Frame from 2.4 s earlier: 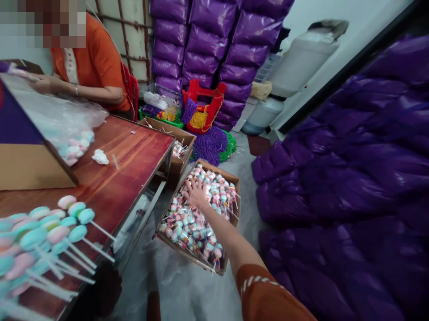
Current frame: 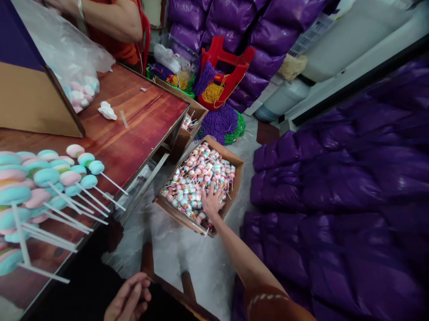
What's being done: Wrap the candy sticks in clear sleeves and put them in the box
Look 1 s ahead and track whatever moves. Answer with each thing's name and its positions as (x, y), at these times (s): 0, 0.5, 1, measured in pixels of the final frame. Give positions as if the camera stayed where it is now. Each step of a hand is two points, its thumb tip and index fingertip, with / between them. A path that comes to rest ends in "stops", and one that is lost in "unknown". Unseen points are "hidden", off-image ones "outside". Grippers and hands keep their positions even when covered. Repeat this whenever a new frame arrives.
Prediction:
right hand: (204, 188)/(214, 181) (210, 201)/(207, 195) (211, 212)/(207, 216)

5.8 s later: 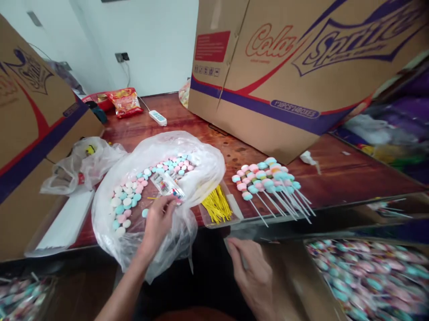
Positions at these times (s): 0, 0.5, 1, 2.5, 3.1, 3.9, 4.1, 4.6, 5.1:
clear printed sleeve: (168, 185) (164, 187) (177, 199) (198, 194) (191, 186) (194, 189) stops
pastel marshmallow candy stick: hidden hidden hidden (248, 189) (236, 197) (227, 209) (227, 210) (233, 207) (227, 208)
left hand: (178, 202)/(180, 201) (162, 191)/(165, 192) (177, 204)/(184, 206) (195, 188)/(188, 193) (188, 182)/(187, 185) (194, 183)/(190, 188) (196, 184)/(192, 189) (192, 184)/(189, 189) (193, 184)/(188, 189)
right hand: (233, 246)/(228, 243) (191, 231)/(185, 230) (189, 199)/(188, 206) (254, 198)/(252, 202) (259, 217)/(253, 219) (256, 230)/(246, 227) (255, 227)/(248, 229) (255, 227)/(250, 231) (250, 228)/(244, 230)

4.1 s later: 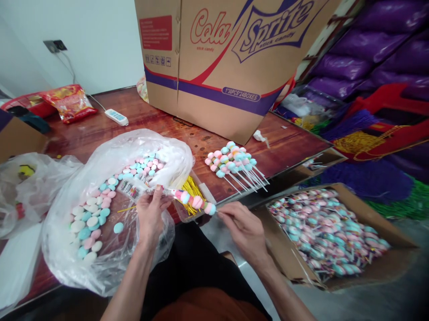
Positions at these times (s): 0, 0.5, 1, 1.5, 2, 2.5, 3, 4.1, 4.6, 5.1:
clear printed sleeve: (163, 192) (163, 191) (164, 191) (169, 195) (171, 196) (168, 195) (168, 195) (167, 199) (166, 194) (158, 194)
pastel marshmallow candy stick: (197, 202) (202, 197) (197, 200) (193, 203) (184, 203) (176, 204) (176, 203) (173, 203) (170, 199) (160, 196)
left hand: (163, 185)/(161, 190) (159, 186)/(159, 191) (159, 186)/(158, 191) (162, 188)/(163, 188) (172, 189)/(174, 191) (168, 190)/(174, 194) (172, 192)/(180, 195) (170, 195)/(178, 196) (177, 202)/(182, 200) (176, 211)/(181, 204)
right hand: (222, 212)/(217, 214) (223, 211)/(219, 216) (219, 213)/(215, 216) (215, 213)/(211, 216) (204, 215)/(197, 220) (195, 217)/(195, 228) (192, 217)/(190, 227) (187, 212)/(182, 218) (184, 225)/(185, 237) (176, 217)/(179, 232)

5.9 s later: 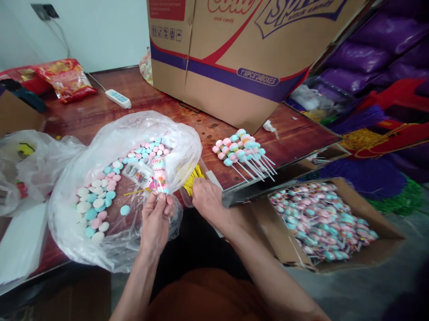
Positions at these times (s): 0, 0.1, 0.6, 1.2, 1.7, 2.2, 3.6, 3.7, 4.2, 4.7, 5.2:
clear printed sleeve: (160, 175) (161, 174) (168, 174) (170, 171) (192, 173) (195, 179) (188, 216) (225, 206) (253, 204) hidden hidden
pastel marshmallow candy stick: (160, 177) (161, 177) (168, 176) (170, 174) (191, 176) (195, 181) (190, 214) (225, 204) (255, 206) hidden hidden
gold twist tie: hidden hidden hidden (200, 179) (181, 188) (193, 197) (210, 198) (227, 194) (264, 224) hidden hidden
clear printed sleeve: hidden hidden hidden hidden hidden hidden hidden hidden (146, 177) (143, 175) (184, 187)
left hand: (169, 194)/(166, 198) (168, 193)/(166, 198) (171, 191)/(165, 191) (174, 189)/(167, 189) (188, 193)/(185, 195) (192, 199)/(187, 200) (185, 184)/(199, 196) (196, 190)/(208, 207) (262, 223)/(262, 224) (143, 179)/(142, 179) (189, 189)/(184, 183)
right hand: (198, 187)/(194, 185) (199, 186)/(196, 184) (199, 184)/(195, 183) (206, 180)/(203, 184) (188, 191)/(189, 198) (197, 195)/(194, 198) (219, 196)/(213, 203) (233, 199)/(226, 206) (268, 231)/(264, 231) (264, 208)/(260, 206) (191, 190)/(190, 189)

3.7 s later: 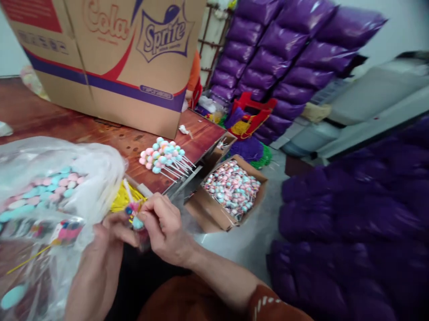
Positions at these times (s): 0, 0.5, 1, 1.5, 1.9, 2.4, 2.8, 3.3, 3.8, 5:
clear printed sleeve: (136, 223) (175, 204) hidden hidden hidden hidden hidden hidden hidden hidden
pastel marshmallow candy stick: (136, 221) (176, 205) hidden hidden hidden hidden hidden hidden hidden hidden
gold twist tie: (137, 210) (185, 217) hidden hidden hidden hidden hidden hidden hidden hidden
clear printed sleeve: hidden (29, 234) (41, 228) (83, 225) (105, 222) (111, 214) (110, 210) (105, 204) (97, 201) (89, 212)
pastel marshmallow candy stick: hidden hidden hidden hidden hidden hidden hidden (164, 152) (145, 185) (132, 212)
left hand: (99, 222)/(123, 232) (179, 219)/(180, 219) (43, 233)/(43, 233) (97, 222)/(95, 217) (104, 216)/(105, 213) (108, 216)/(107, 222) (105, 206)/(101, 215) (92, 201)/(94, 208) (85, 206)/(88, 206) (102, 203)/(105, 205)
right hand: (137, 215)/(134, 224) (189, 221)/(190, 222) (188, 202)/(188, 201) (99, 222)/(102, 221) (119, 213)/(123, 219) (128, 206)/(136, 215) (138, 194)/(147, 210) (169, 159)/(171, 160) (175, 192)/(170, 197) (162, 218)/(158, 223)

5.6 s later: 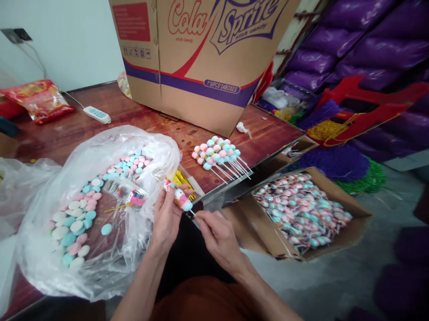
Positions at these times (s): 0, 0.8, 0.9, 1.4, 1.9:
clear printed sleeve: (174, 191) (151, 193) (150, 198) (137, 197) (144, 187)
pastel marshmallow candy stick: (180, 197) (154, 196) (152, 200) (138, 199) (144, 189)
left hand: (175, 186)/(178, 184) (175, 207)/(179, 203) (169, 214)/(172, 205) (146, 212)/(149, 209) (150, 205)/(147, 208)
right hand: (199, 218)/(194, 223) (179, 220)/(178, 226) (170, 220)/(168, 227) (181, 200)/(179, 202) (191, 189)/(188, 190)

